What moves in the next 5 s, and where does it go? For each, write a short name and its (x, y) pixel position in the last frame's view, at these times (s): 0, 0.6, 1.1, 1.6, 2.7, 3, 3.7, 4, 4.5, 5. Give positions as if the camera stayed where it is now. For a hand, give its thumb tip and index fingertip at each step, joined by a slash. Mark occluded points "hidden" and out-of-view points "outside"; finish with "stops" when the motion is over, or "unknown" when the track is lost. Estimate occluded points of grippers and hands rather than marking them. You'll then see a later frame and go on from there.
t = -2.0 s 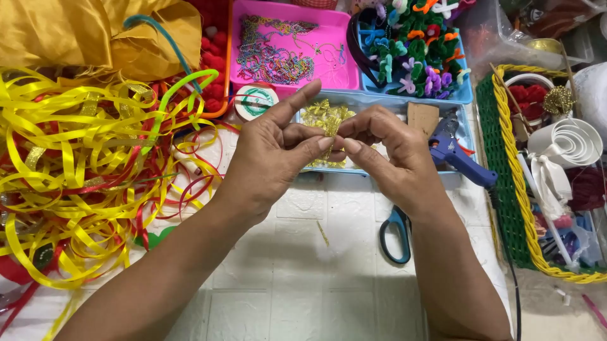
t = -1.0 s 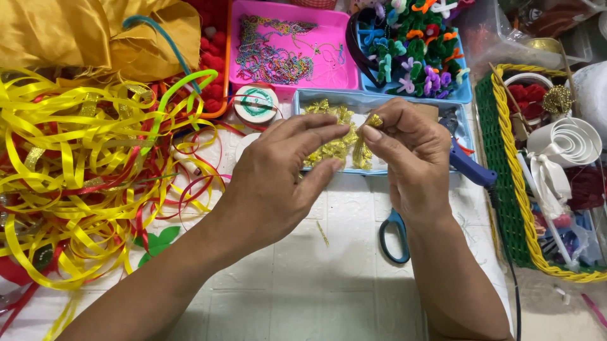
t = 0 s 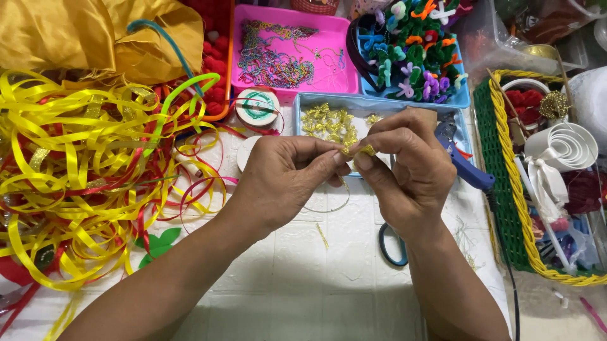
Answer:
small gold ribbon bow: (358, 150) (349, 152) (336, 139) (333, 145) (341, 151) (346, 145) (359, 133) (359, 132) (359, 137) (346, 155)
left hand: (344, 156)/(353, 157) (336, 144)/(350, 160) (325, 126)/(329, 127) (331, 132)/(337, 120) (339, 143)/(346, 133) (336, 137)/(348, 125) (350, 160)/(354, 153) (346, 161)/(355, 155) (348, 157)/(350, 168) (332, 147)/(349, 144)
right hand: (357, 152)/(358, 147) (348, 161)/(337, 158) (360, 176)/(344, 142) (341, 155)/(331, 147) (336, 161)/(337, 174) (346, 162)/(350, 172) (356, 142)/(350, 142) (354, 138)/(349, 139) (347, 138)/(349, 140) (358, 144)/(338, 138)

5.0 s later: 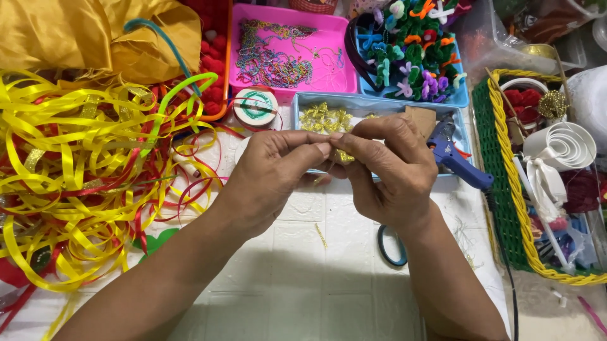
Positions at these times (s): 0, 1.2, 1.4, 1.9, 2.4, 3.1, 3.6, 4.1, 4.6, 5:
small gold ribbon bow: (344, 153) (344, 140) (344, 138) (377, 127) (387, 121) (366, 135) (367, 135) (366, 141) (355, 159) (338, 162)
left hand: (330, 146)/(348, 143) (344, 152)/(350, 122) (336, 150)/(321, 87) (340, 168)/(346, 141) (358, 174)/(348, 149) (349, 158)/(349, 153) (360, 169)/(358, 160) (350, 162)/(351, 172) (336, 159)/(351, 158) (322, 148)/(341, 144)
right hand: (356, 142)/(336, 137) (349, 147)/(326, 151) (335, 147)/(320, 131) (380, 122)/(364, 117) (388, 119)/(372, 114) (368, 131)/(353, 129) (364, 129)/(352, 125) (361, 141)/(350, 132) (345, 156)/(338, 146) (334, 184)/(325, 138)

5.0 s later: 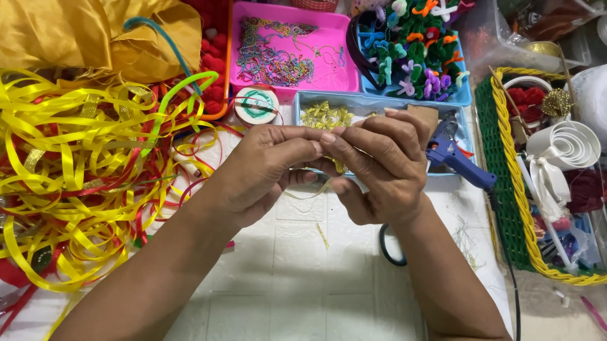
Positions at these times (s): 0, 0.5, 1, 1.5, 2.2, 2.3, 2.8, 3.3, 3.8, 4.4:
small gold ribbon bow: (339, 161) (329, 150) (322, 133) (318, 124) (333, 124) (333, 125) (331, 125) (324, 124) (323, 120) (324, 125)
left hand: (322, 147)/(342, 143) (328, 148)/(337, 134) (325, 138)/(320, 123) (324, 128)/(318, 113) (333, 139)/(332, 124) (330, 137)/(330, 123) (337, 134)/(334, 121) (333, 131)/(330, 123) (334, 136)/(333, 129) (333, 135)/(332, 128)
right hand: (334, 183)/(325, 137) (350, 225)/(350, 146) (379, 142)/(361, 107) (331, 140)/(313, 124) (334, 140)/(317, 152) (335, 142)/(317, 152) (335, 145)/(324, 161) (327, 148)/(315, 158) (334, 138)/(316, 136) (336, 141)/(321, 139)

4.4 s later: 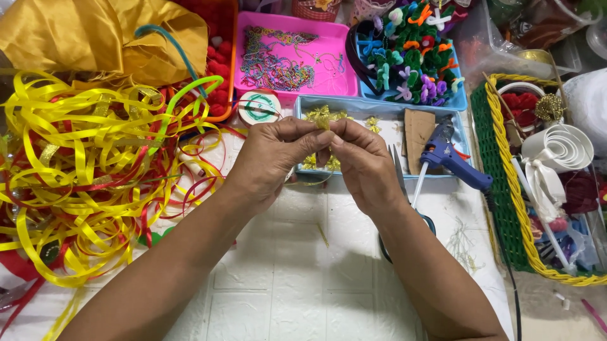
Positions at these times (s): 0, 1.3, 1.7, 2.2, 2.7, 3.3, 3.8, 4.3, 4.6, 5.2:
small gold ribbon bow: (322, 124) (316, 117) (315, 117) (314, 117) (312, 115) (318, 123) (321, 124) (318, 128) (303, 125) (310, 180)
left hand: (330, 133)/(330, 127) (321, 123)/(322, 119) (325, 124)/(327, 118) (321, 124)/(320, 113) (322, 118)/(321, 111) (336, 131)/(333, 124) (333, 132)/(328, 123) (330, 134)/(327, 130) (317, 130)/(313, 129) (315, 182)/(313, 181)
right hand: (333, 139)/(319, 138) (339, 135)/(337, 125) (335, 136)/(326, 126) (338, 138)/(325, 128) (340, 130)/(324, 117) (335, 136)/(323, 144) (337, 135)/(326, 144) (335, 138)/(323, 148) (337, 152)/(316, 131) (415, 231)/(424, 227)

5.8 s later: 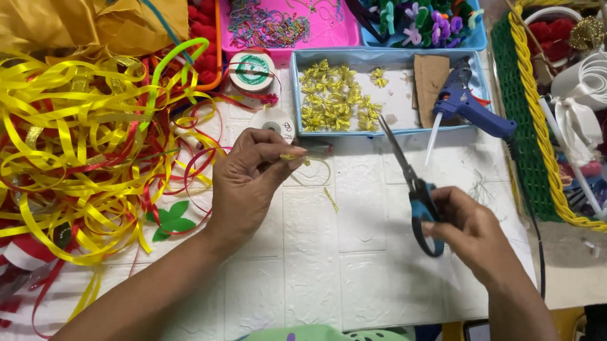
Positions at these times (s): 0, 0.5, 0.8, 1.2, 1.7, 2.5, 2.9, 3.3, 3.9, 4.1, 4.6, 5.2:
small gold ribbon bow: (292, 157) (294, 155) (295, 169) (296, 176) (299, 178) (302, 181) (288, 159) (301, 161) (328, 195) (328, 195) (327, 179) (326, 160)
blue and black scissors: (414, 185) (351, 229) (346, 223) (337, 218) (328, 209) (328, 209) (366, 195) (396, 163) (375, 133) stops
left hand: (298, 160)/(298, 150) (299, 158)/(299, 146) (300, 170)/(301, 158) (298, 171)/(301, 165) (298, 174)/(302, 167) (299, 177)/(303, 169) (294, 162)/(293, 156) (307, 162)/(303, 168) (335, 205)/(331, 209) (331, 193)/(331, 199) (327, 169)/(336, 161) (326, 169)/(331, 177)
right hand: (424, 226)/(421, 208) (385, 267)/(347, 270) (379, 264)/(346, 267) (364, 258)/(334, 266) (351, 249)/(326, 262) (349, 249)/(326, 264) (375, 238)/(353, 237) (424, 200)/(434, 180) (326, 202)/(324, 186) (332, 187)/(334, 186) (330, 161)/(333, 162) (319, 166)/(309, 154)

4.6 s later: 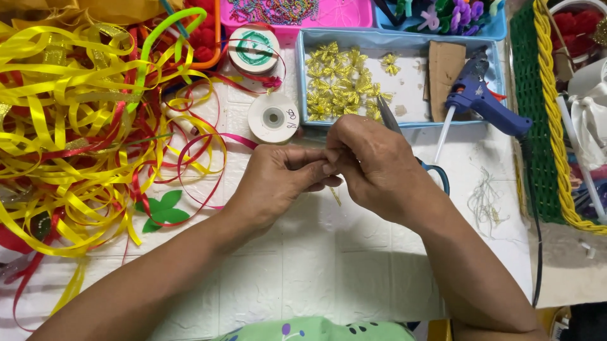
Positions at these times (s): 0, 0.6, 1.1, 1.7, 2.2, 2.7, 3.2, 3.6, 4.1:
small gold ribbon bow: (333, 175) (333, 154) (339, 162) (335, 162) (290, 111) (291, 130) (275, 134) (351, 171) (320, 121)
gray thread spool: (316, 135) (316, 135) (316, 135) (316, 135) (316, 135) (316, 135) (341, 135) (346, 149) (313, 131)
white ribbon spool: (273, 117) (273, 117) (273, 117) (273, 117) (273, 117) (273, 117) (260, 97) stops
left hand: (334, 164)/(342, 154) (333, 164)/(336, 172) (332, 174)/(332, 186) (328, 175)/(324, 187) (286, 124)/(292, 121) (287, 142)/(291, 140) (272, 147)/(272, 145) (339, 184)/(343, 183) (314, 135)/(314, 137)
right hand: (337, 155)/(342, 157) (326, 160)/(316, 147) (327, 169)/(334, 169) (322, 169)/(328, 170) (394, 160)/(393, 146) (366, 159)/(366, 136) (349, 151)/(360, 145) (361, 164)/(357, 162) (333, 186)/(352, 182)

